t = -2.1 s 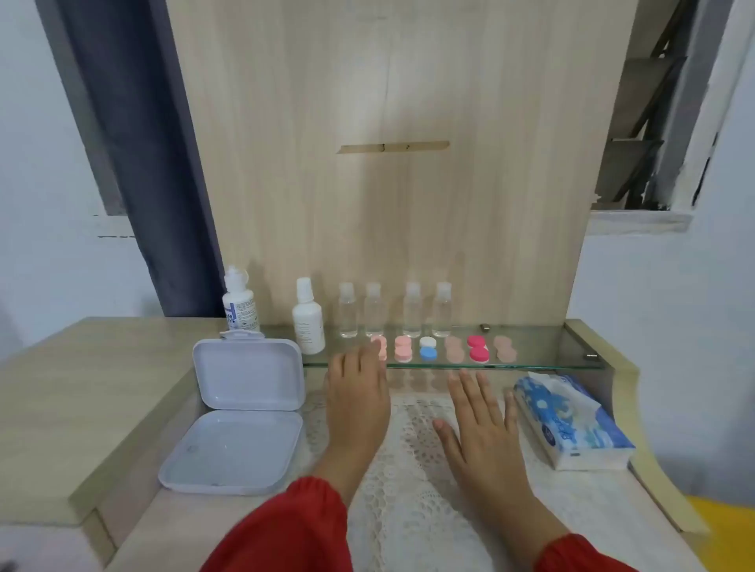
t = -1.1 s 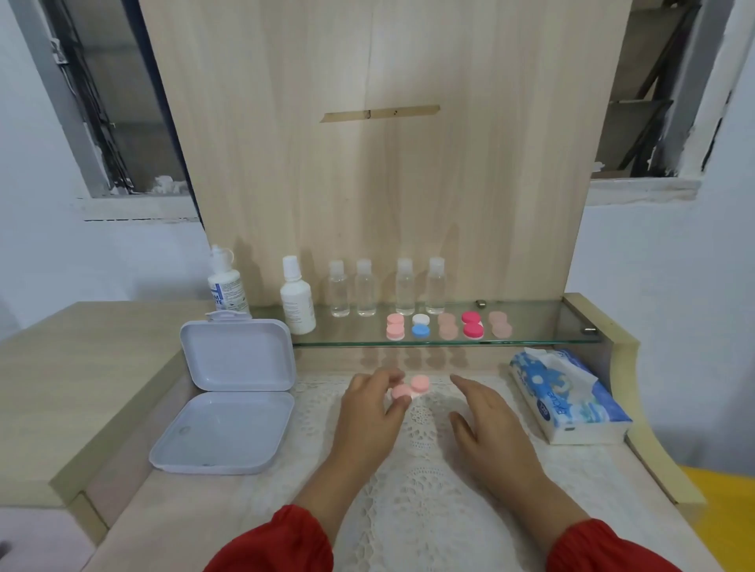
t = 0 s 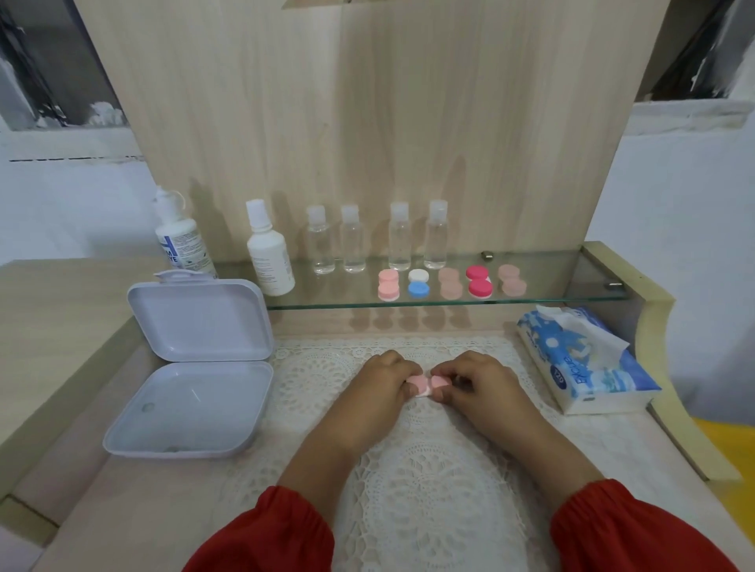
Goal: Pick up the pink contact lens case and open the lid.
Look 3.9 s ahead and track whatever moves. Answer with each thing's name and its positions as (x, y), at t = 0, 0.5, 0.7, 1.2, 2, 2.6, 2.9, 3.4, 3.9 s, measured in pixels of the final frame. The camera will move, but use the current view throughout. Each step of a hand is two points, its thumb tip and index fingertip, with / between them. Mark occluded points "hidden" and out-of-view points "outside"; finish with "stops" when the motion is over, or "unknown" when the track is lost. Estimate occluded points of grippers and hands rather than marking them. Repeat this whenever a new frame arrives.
pink lens case cap: (418, 383) (417, 383) (417, 382) (418, 385) (416, 384) (417, 384) (417, 385) (417, 384) (399, 360)
left hand: (416, 377)/(427, 362) (413, 382)/(427, 353) (426, 385)/(419, 365) (418, 382)/(425, 365) (421, 387)/(420, 369) (422, 385)/(419, 367) (417, 386)/(418, 366) (419, 388)/(415, 373) (397, 359)/(396, 341)

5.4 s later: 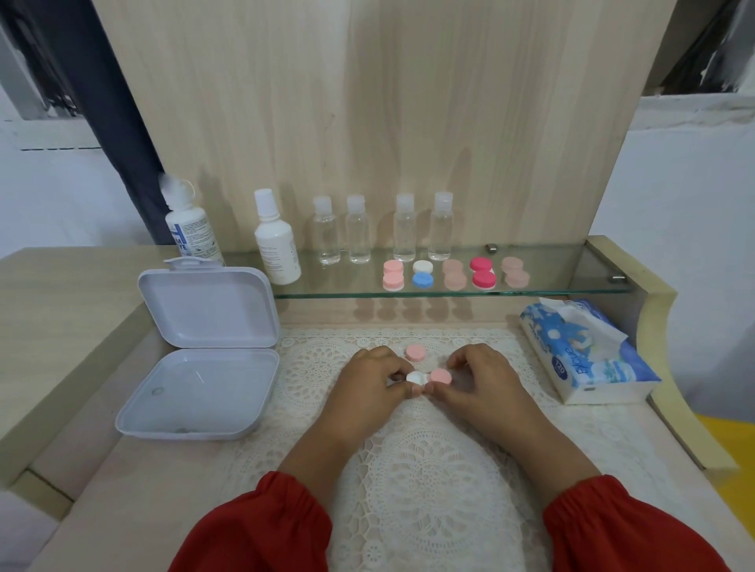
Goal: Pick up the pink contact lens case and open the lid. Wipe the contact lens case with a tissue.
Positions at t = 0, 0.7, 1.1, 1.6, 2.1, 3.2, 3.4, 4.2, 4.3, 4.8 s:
white contact lens case base: (427, 381) (427, 381) (427, 381) (427, 380) (429, 380) (239, 360) (223, 360) (324, 359) (377, 371) (410, 389)
pink lens case cap: (440, 376) (440, 377) (440, 377) (452, 346) (446, 355) stops
left hand: (424, 380)/(421, 369) (424, 381)/(422, 371) (422, 383)/(421, 373) (424, 382)/(420, 371) (424, 386)/(417, 371) (238, 356)/(235, 341) (224, 365)/(230, 346) (328, 361)/(325, 345) (372, 367)/(373, 355) (400, 381)/(400, 366)
right hand: (424, 381)/(441, 362) (428, 384)/(437, 371) (433, 387)/(432, 370) (453, 353)/(444, 332) (454, 353)/(448, 347) (465, 355)/(450, 347) (465, 356)/(450, 349) (467, 357)/(448, 353) (467, 357)/(449, 352) (467, 352)/(450, 346)

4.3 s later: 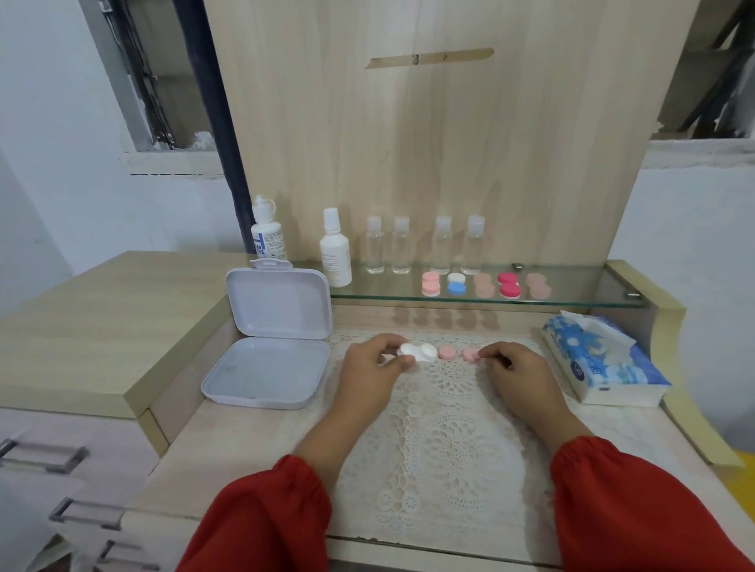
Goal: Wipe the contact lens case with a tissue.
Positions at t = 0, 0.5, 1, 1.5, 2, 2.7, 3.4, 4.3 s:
white contact lens case base: (419, 353) (443, 376) stops
white tissue: (605, 337) (605, 337) (605, 337) (605, 337) (622, 336) (563, 307) (531, 319) (442, 351)
blue tissue pack: (605, 361) (605, 361) (605, 361) (606, 360) (609, 367) (573, 360) (593, 355) (603, 346)
left hand: (411, 356)/(414, 344) (433, 373)/(434, 361) (439, 353)/(433, 334) (581, 339)/(593, 308) (607, 317)/(613, 318) (522, 299)/(546, 283) (489, 286)/(521, 275) (416, 352)/(436, 340)
right hand: (493, 358)/(477, 353) (493, 352)/(478, 346) (542, 348)/(527, 341) (630, 382)/(650, 357) (626, 380)/(646, 361) (597, 362)/(615, 329) (585, 365)/(637, 340) (569, 347)/(565, 338)

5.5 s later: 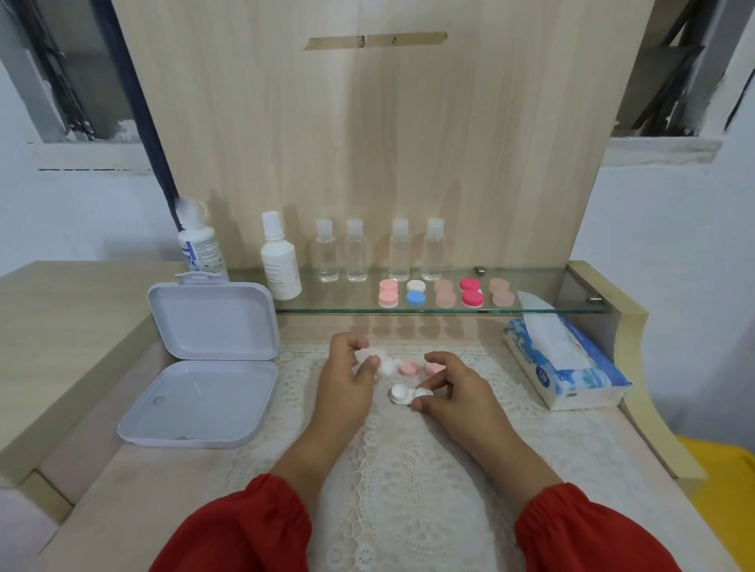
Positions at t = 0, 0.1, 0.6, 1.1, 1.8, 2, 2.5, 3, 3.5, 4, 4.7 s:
white contact lens case base: (410, 395) (411, 396) (417, 393) (414, 395) (411, 395) (413, 397) (413, 397) (415, 397) (416, 397) (412, 396) (421, 379)
white tissue: (377, 361) (382, 353) (419, 377) (411, 382) (383, 367) (405, 379) (402, 385) (413, 382) (408, 375) (388, 370) (363, 368)
left hand: (375, 357)/(371, 347) (380, 359)/(377, 350) (401, 381)/(408, 366) (396, 384)/(405, 376) (387, 365)/(383, 354) (402, 383)/(402, 370) (399, 389)/(402, 375) (400, 388)/(411, 381) (400, 366)/(401, 359) (390, 368)/(390, 363) (365, 371)/(360, 363)
right hand: (413, 401)/(421, 356) (413, 401)/(420, 357) (412, 401)/(422, 358) (411, 403)/(421, 360) (411, 402)/(420, 362) (410, 402)/(419, 362) (414, 402)/(422, 356) (415, 403)/(424, 359) (415, 402)/(424, 367) (415, 404)/(423, 369) (427, 389)/(435, 358)

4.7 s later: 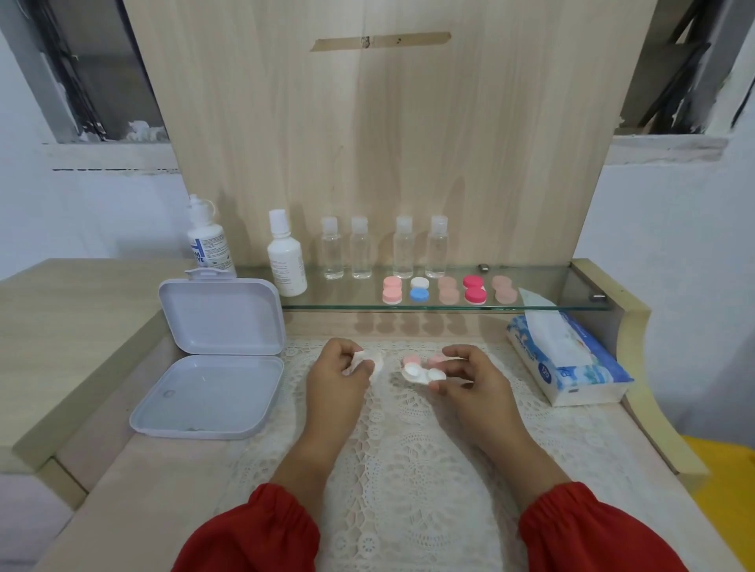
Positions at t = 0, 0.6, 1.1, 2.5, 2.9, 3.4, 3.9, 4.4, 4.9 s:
white contact lens case base: (423, 374) (419, 364) (417, 372) (409, 362) stops
white tissue: (367, 363) (390, 367) (400, 364) (427, 379) (415, 357) (449, 355) (416, 369) (416, 368) (444, 348)
left hand: (369, 366)/(364, 358) (390, 370)/(384, 351) (418, 386)/(412, 350) (407, 372)/(410, 354) (407, 377)/(406, 353) (405, 375)/(403, 352) (405, 376)/(404, 354) (408, 379)/(408, 359) (405, 372)/(402, 350)
right hand: (430, 383)/(438, 354) (424, 382)/(433, 345) (421, 383)/(428, 345) (441, 364)/(439, 361) (421, 383)/(421, 375) (433, 361)/(442, 351) (415, 378)/(414, 371) (422, 387)/(422, 379) (432, 360)/(434, 367)

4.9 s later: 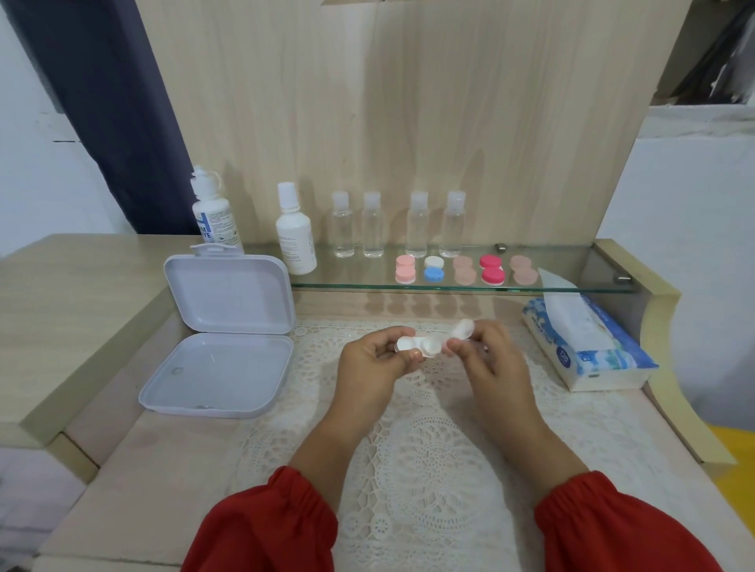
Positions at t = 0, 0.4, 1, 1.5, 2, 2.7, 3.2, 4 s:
white contact lens case base: (419, 346) (419, 353) (419, 353) (419, 351) (435, 357) (421, 348) (419, 345) (424, 350)
white tissue: (460, 330) (434, 353) (431, 357) (432, 353) (449, 345) (442, 348) (436, 354) (434, 353)
left hand: (419, 354)/(416, 331) (425, 360)/(425, 339) (422, 362)/(423, 339) (422, 359)/(424, 338) (430, 362)/(435, 343) (422, 355)/(419, 332) stops
right hand: (447, 342)/(450, 349) (441, 364)/(437, 365) (442, 364)/(434, 356) (440, 358)/(433, 351) (453, 344)/(445, 344) (441, 356)/(442, 346) (430, 357)/(429, 349) (439, 364)/(432, 350)

